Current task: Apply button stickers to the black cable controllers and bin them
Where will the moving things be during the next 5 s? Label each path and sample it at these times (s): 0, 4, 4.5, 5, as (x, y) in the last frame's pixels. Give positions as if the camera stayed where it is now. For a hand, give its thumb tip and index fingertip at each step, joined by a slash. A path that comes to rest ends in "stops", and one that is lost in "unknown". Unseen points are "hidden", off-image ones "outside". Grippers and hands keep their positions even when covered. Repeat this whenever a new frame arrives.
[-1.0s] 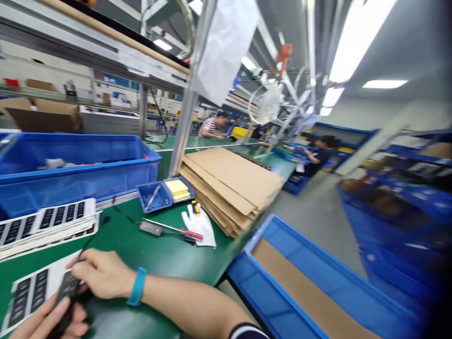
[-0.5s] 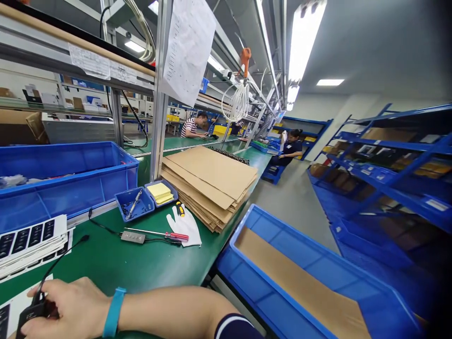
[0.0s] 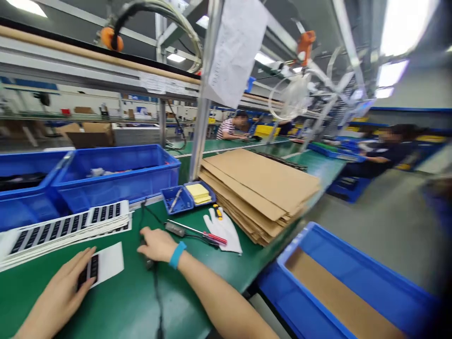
black cable controller: (148, 252) hidden (173, 231) (173, 231)
black button sticker: hidden hidden (126, 238) (111, 250)

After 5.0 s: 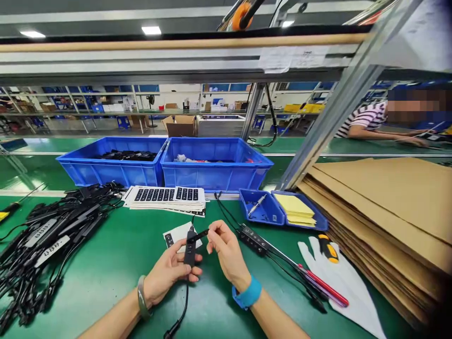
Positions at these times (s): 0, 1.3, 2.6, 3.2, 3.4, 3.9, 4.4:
black cable controller: (190, 250) (193, 252) (194, 249) (193, 249) (195, 252) (243, 240) (246, 242)
white sticker sheet: (180, 238) (180, 238) (180, 238) (180, 238) (180, 238) (182, 241) (192, 270)
black button sticker: (198, 235) (194, 252) (195, 247) hidden hidden hidden hidden
black button sticker: (169, 241) (169, 241) (169, 241) (169, 241) (169, 241) (171, 247) (181, 265)
left hand: (196, 267)/(194, 241) (198, 266)/(198, 247) (203, 271)/(204, 266) (197, 255)/(200, 266) (198, 257)/(202, 264) (175, 249)/(174, 227) (188, 250)/(181, 236)
right hand: (208, 229)/(210, 233) (195, 239)/(199, 240) (185, 259)/(189, 235) (193, 250)/(189, 230) (196, 246)/(190, 226) (238, 236)/(226, 225) (189, 251)/(187, 248)

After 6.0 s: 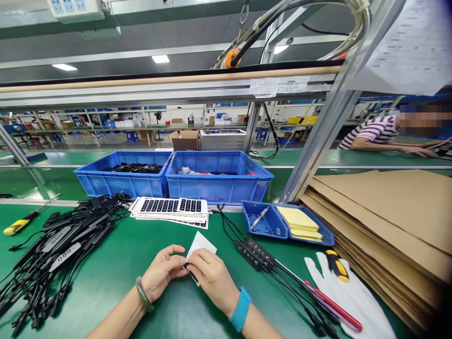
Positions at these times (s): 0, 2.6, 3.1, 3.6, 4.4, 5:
black cable controller: hidden (80, 214) (166, 230) (181, 260) (171, 252) (180, 262)
black button sticker: (191, 272) hidden hidden (190, 261) (192, 256) (185, 263)
left hand: (187, 258)/(182, 251) (73, 214)/(82, 220) (168, 248)/(168, 232) (187, 288)/(188, 257) (173, 263)/(180, 251) (185, 284)/(188, 254)

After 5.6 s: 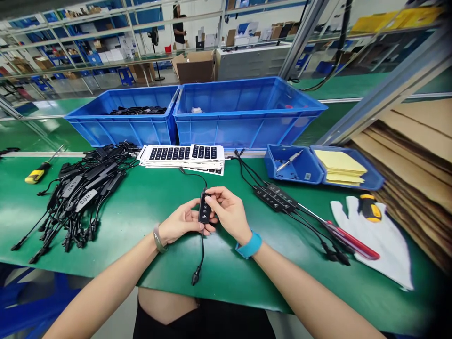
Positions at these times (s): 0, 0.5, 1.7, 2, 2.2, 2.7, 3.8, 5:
left hand: (209, 227)/(210, 203) (210, 223)/(212, 204) (214, 225)/(214, 206) (216, 229)/(218, 220) (215, 218)/(218, 216) (211, 209)/(213, 216) (179, 193)/(182, 187) unknown
right hand: (206, 198)/(206, 194) (207, 199)/(205, 195) (200, 207)/(206, 185) (196, 212)/(201, 197) (213, 188)/(204, 197) (206, 202)/(203, 185) (224, 149)/(226, 149) unknown

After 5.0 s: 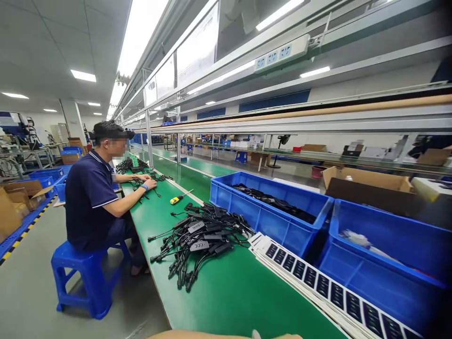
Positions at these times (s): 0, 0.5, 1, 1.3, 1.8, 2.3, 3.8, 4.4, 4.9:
black cable controller: hidden hidden hidden (205, 236) (315, 292) outside outside outside outside

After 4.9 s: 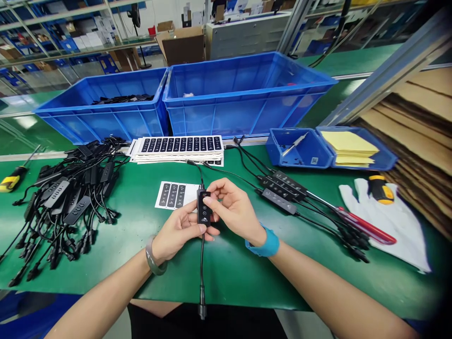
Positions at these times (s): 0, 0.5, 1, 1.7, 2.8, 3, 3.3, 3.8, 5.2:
black cable controller: (204, 208) (204, 209) (203, 208) (200, 213) (300, 199) stops
white sticker sheet: (177, 196) (177, 196) (177, 196) (177, 196) (187, 207) (187, 213) (192, 219) (193, 216) (189, 191)
black button sticker: (181, 196) (181, 196) (181, 196) (181, 196) (188, 202) (190, 206) (199, 211) (200, 211) (211, 191)
left hand: (210, 227)/(213, 201) (212, 226)/(213, 200) (212, 226)/(213, 204) (205, 208)/(211, 213) (195, 214)/(180, 195) (195, 208)/(185, 194) (198, 211)/(189, 196) (192, 203)/(181, 192) (179, 183)/(188, 186)
right hand: (205, 199)/(207, 194) (204, 199)/(206, 194) (201, 201)/(206, 184) (201, 201)/(195, 182) (200, 203)/(195, 194) (195, 204)/(189, 194) (197, 203)/(191, 197) (198, 201)/(195, 203) (223, 179)/(221, 182)

